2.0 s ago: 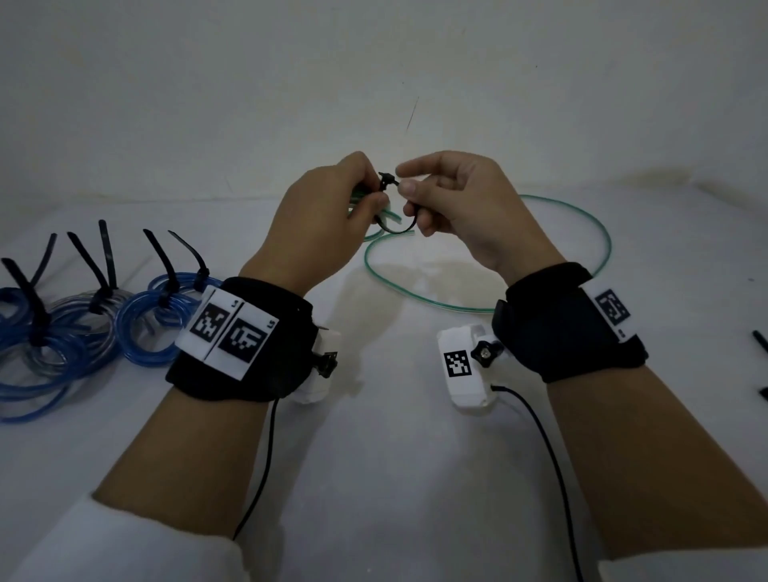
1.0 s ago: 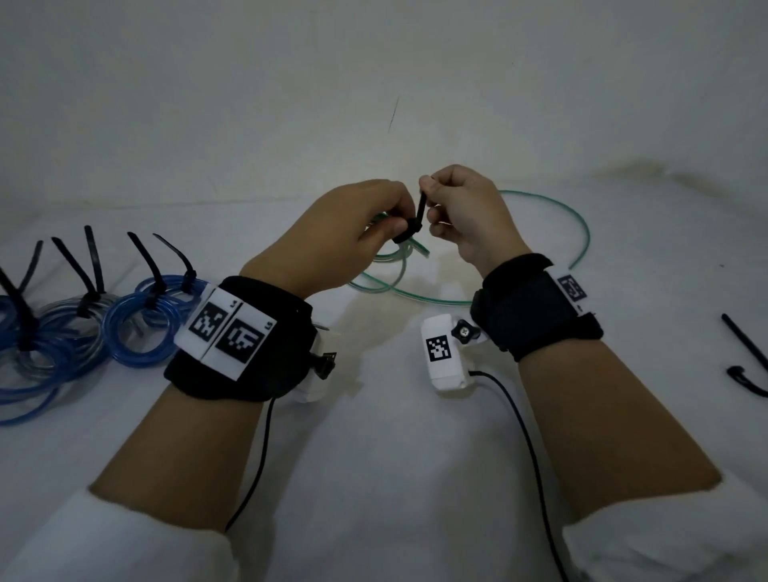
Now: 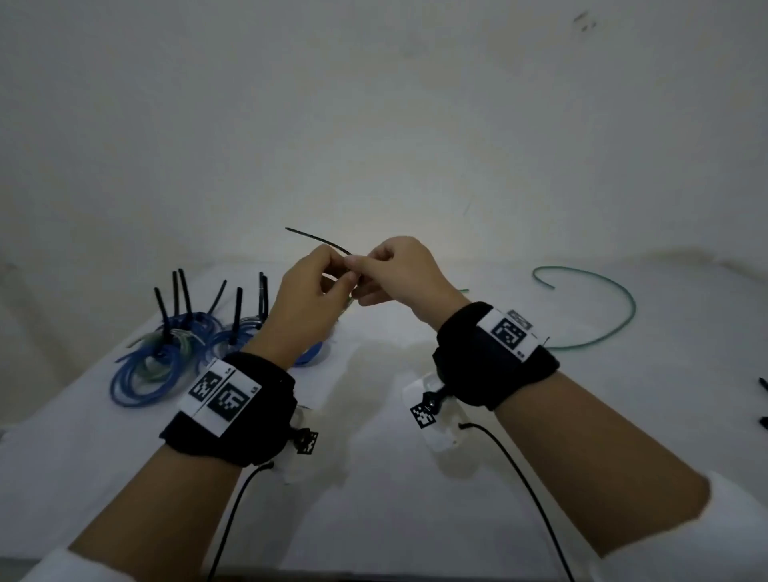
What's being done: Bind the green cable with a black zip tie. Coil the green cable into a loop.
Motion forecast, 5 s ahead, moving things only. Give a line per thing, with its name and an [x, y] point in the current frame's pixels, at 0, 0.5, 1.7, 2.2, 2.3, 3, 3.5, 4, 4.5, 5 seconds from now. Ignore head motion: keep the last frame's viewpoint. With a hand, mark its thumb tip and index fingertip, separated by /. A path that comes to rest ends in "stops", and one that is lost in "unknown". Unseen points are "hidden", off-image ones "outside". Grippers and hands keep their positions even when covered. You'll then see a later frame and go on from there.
green cable: [349, 300] [288, 346] [278, 348] stops
black zip tie: [329, 244] [303, 313] hidden [306, 330] stops
green cable: [576, 310] [576, 310] [576, 310] [553, 271] [537, 252] [512, 261] [503, 299] [563, 270] [490, 278] [486, 293]
left hand: [351, 269]/[351, 272] [274, 318]/[281, 307] [465, 303]/[462, 287] [449, 305]/[453, 293] [440, 297]/[445, 298] [430, 242]/[438, 244] [440, 256]/[457, 247] [450, 263]/[458, 289] [435, 232]/[440, 252] [426, 223]/[440, 231]
right hand: [348, 258]/[360, 278] [300, 324]/[304, 319] [508, 347]/[495, 329] [502, 276]/[502, 275] [514, 256]/[512, 256] [529, 278]/[514, 279] [481, 309]/[459, 311] [468, 274]/[481, 271] [498, 290]/[490, 291] [493, 307]/[482, 306]

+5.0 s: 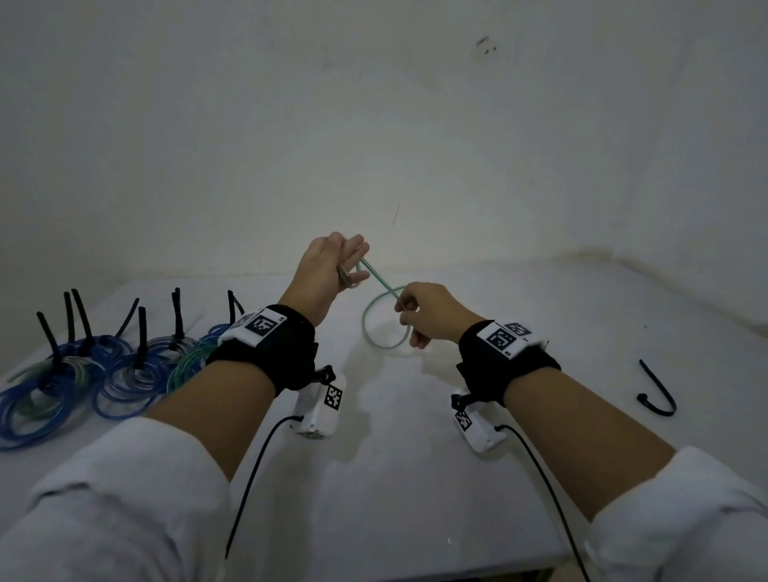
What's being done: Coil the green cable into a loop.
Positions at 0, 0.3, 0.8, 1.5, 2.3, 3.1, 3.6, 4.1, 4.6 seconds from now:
green cable: [382, 300] [384, 302] [386, 321] [414, 294] [376, 315] [379, 281] [389, 280] [400, 282] [384, 296]
left hand: [337, 233]/[352, 240] [371, 250]/[359, 266] [372, 279]/[370, 293] [377, 283]/[372, 303] [371, 284]/[384, 301] [363, 242]/[378, 244] [377, 264]/[375, 268] [381, 286]/[382, 292] [379, 275]/[381, 295]
right hand: [411, 311]/[401, 311] [413, 302]/[394, 308] [399, 290]/[397, 290] [390, 295]/[398, 303] [391, 286]/[388, 283] [416, 296]/[407, 297] [409, 297]/[398, 297] [401, 290]/[394, 292] [395, 284]/[397, 282]

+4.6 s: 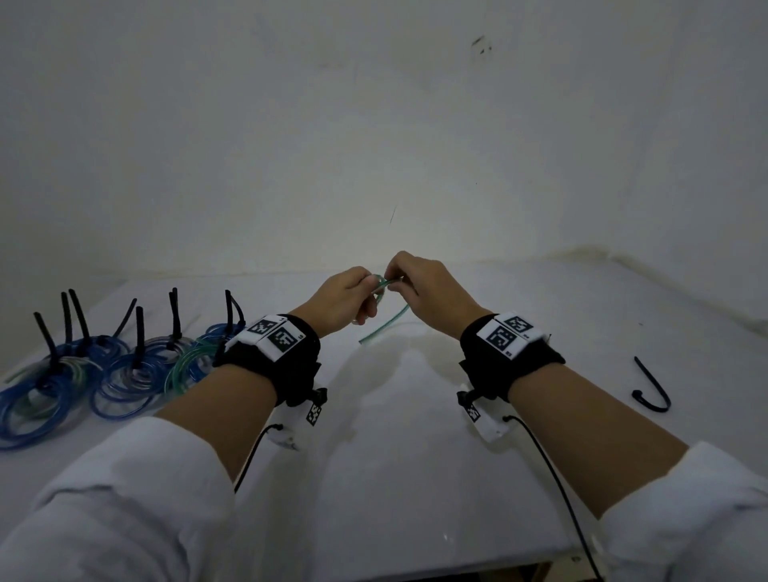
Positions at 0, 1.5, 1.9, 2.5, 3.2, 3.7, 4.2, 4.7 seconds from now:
green cable: [380, 295] [385, 297] [364, 266] [368, 271] [385, 300] [400, 296] [459, 295] [563, 314]
left hand: [375, 275]/[377, 294] [373, 260]/[381, 277] [340, 237]/[358, 247] [359, 243]/[376, 252] [382, 264]/[391, 286] [399, 266]/[409, 289] [448, 266]/[459, 283] [557, 282]/[566, 303]
right hand: [391, 283]/[394, 281] [413, 279]/[410, 276] [415, 301]/[402, 300] [381, 308]/[383, 315] [400, 268]/[400, 270] [419, 270]/[419, 275] [475, 275]/[484, 275] [623, 332]/[612, 332]

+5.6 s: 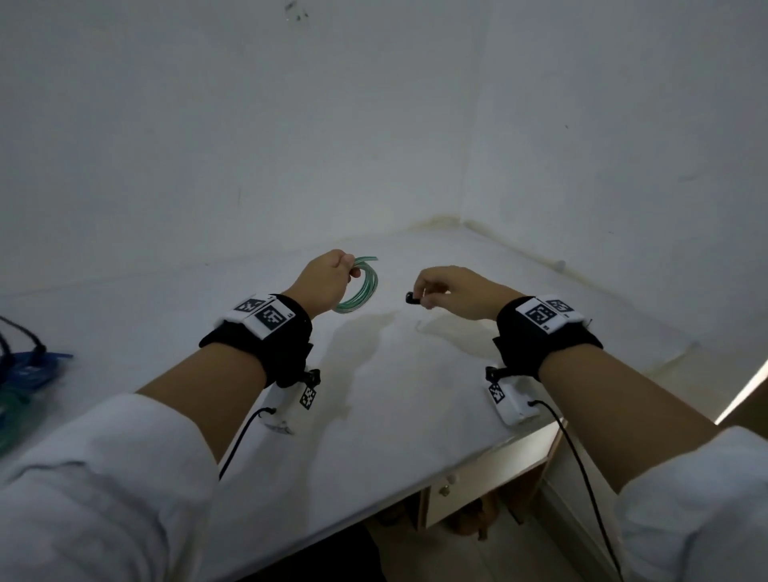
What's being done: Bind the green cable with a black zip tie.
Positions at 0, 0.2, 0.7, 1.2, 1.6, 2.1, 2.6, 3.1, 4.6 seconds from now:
green cable: [358, 286] [320, 291] [237, 307] [206, 309] [206, 296] [198, 272] [203, 272] [210, 281] [214, 306]
black zip tie: [414, 298] [357, 289] [249, 284] [236, 267] [226, 252] [219, 252] [218, 263] [225, 270] [234, 279]
left hand: [347, 252]/[359, 273] [310, 256]/[322, 279] [231, 271]/[230, 282] [204, 273]/[203, 283] [197, 257]/[202, 260] [188, 236]/[189, 238] [193, 240]/[196, 242] [201, 250]/[202, 255] [213, 280]/[226, 279]
right hand: [424, 302]/[418, 301] [368, 291]/[358, 291] [257, 285]/[252, 288] [234, 253]/[230, 228] [223, 234]/[224, 229] [217, 225]/[204, 217] [224, 246]/[224, 250] [224, 252]/[224, 256] [245, 255]/[243, 260]

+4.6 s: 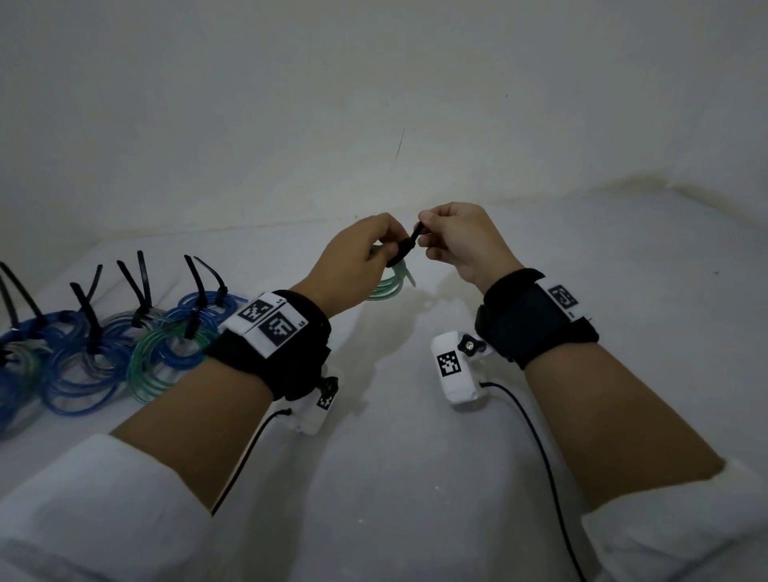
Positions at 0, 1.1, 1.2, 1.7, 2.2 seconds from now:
green cable: [388, 275] [188, 264] [147, 259] [80, 362] [161, 378]
black zip tie: [408, 244] [138, 182] [88, 172] [80, 283] [165, 330]
left hand: [389, 244]/[404, 244] [172, 207]/[176, 212] [113, 208]/[146, 207] [56, 315]/[54, 303] [140, 346]/[135, 340]
right hand: [421, 216]/[421, 222] [196, 192]/[193, 212] [144, 210]/[148, 214] [97, 328]/[104, 312] [183, 345]/[185, 343]

